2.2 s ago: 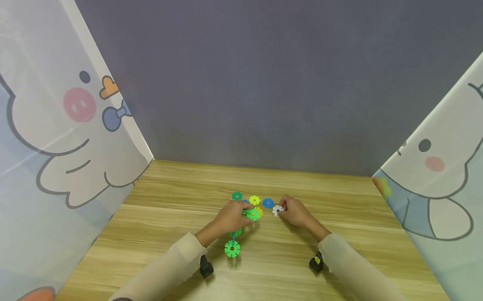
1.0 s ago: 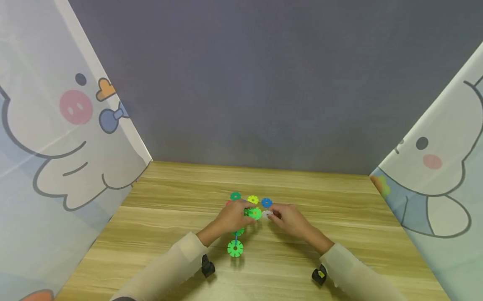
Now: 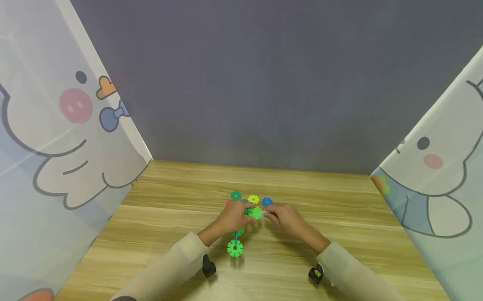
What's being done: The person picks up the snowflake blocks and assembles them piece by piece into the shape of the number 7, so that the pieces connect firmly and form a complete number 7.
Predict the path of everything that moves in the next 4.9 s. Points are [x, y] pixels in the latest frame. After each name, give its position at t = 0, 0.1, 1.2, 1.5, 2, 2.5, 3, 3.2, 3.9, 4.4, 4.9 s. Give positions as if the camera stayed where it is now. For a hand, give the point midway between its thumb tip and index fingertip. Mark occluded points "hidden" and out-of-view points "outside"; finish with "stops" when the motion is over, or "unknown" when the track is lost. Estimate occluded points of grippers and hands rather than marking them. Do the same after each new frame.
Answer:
right hand: [264, 219] [263, 218] [262, 217] [263, 218] [263, 217] [264, 216] [263, 217] [264, 219] [266, 208] stops

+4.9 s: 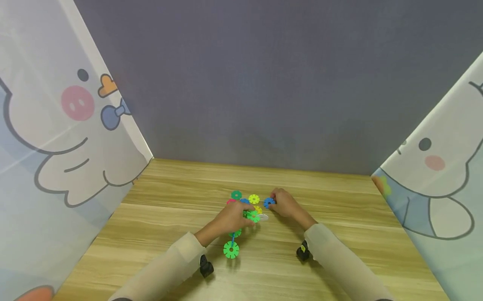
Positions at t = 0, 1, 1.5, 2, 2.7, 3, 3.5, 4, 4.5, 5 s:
blue snowflake block: [269, 203] [273, 211] [273, 215] [272, 216] [270, 216] [270, 217] [273, 214] stops
right hand: [269, 206] [272, 211] [274, 215] [272, 217] [270, 218] [271, 217] stops

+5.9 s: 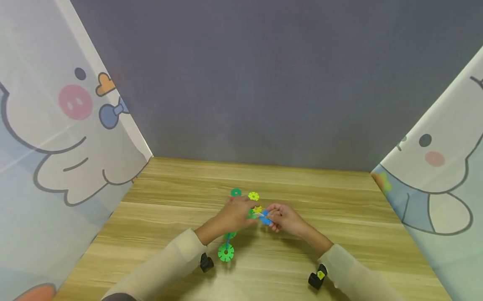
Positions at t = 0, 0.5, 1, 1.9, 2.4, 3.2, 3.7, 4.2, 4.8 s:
green and blue snowflake block assembly: [230, 236] [225, 240] [219, 249] [210, 252] [211, 250] [211, 248] [210, 247] [211, 243] [215, 242]
blue snowflake block: [266, 217] [262, 220] [259, 223] [250, 224] [250, 222] [249, 220] [247, 218] [247, 216] [250, 215]
left hand: [259, 219] [261, 224] [261, 228] [250, 232] [250, 229] [249, 227] [247, 224] [248, 222] [251, 222]
right hand: [266, 219] [262, 222] [259, 226] [259, 214] [256, 214] [261, 215] [260, 223] stops

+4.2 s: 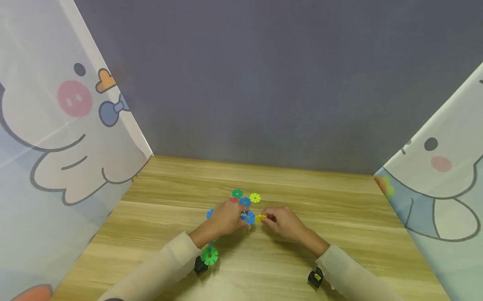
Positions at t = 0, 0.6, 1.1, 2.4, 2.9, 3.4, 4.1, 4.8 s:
right hand: [260, 225] [261, 224] [260, 222] [262, 205] [254, 201] [254, 202] [256, 200] [262, 204]

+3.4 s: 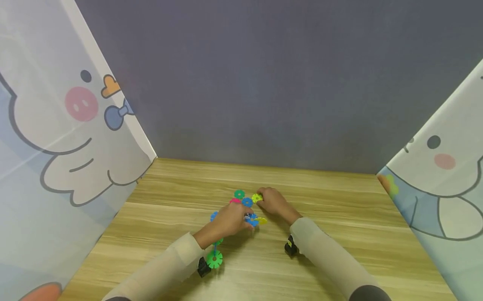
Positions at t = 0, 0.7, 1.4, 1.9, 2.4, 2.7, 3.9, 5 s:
green and blue snowflake block assembly: [217, 243] [217, 243] [216, 243] [215, 242] [216, 242] [216, 242] [216, 248] [212, 257]
golden yellow snowflake block: [262, 220] [261, 219] [260, 219] [258, 218] [258, 216] [259, 216] [259, 220] [250, 221]
neon yellow snowflake block: [257, 197] [259, 199] [264, 202] [267, 209] [269, 217] [269, 218] [267, 222] [258, 220]
right hand: [256, 202] [258, 200] [263, 204] [267, 214] [269, 221] [269, 222] [266, 225] [257, 221]

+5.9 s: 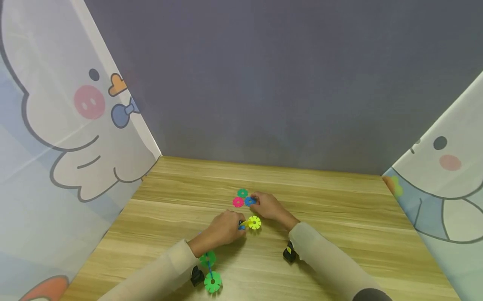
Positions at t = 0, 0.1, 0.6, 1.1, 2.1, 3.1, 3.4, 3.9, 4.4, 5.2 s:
blue snowflake block: [250, 201] [250, 201] [251, 202] [254, 200] [268, 213] [266, 215] [264, 213] [262, 214] [265, 214] [256, 215]
left hand: [243, 233] [243, 232] [243, 233] [246, 230] [248, 228] [246, 231] [246, 228] [247, 229] [251, 228] [251, 225]
right hand: [249, 205] [248, 204] [249, 205] [256, 206] [267, 216] [265, 218] [264, 217] [262, 218] [265, 217] [257, 219]

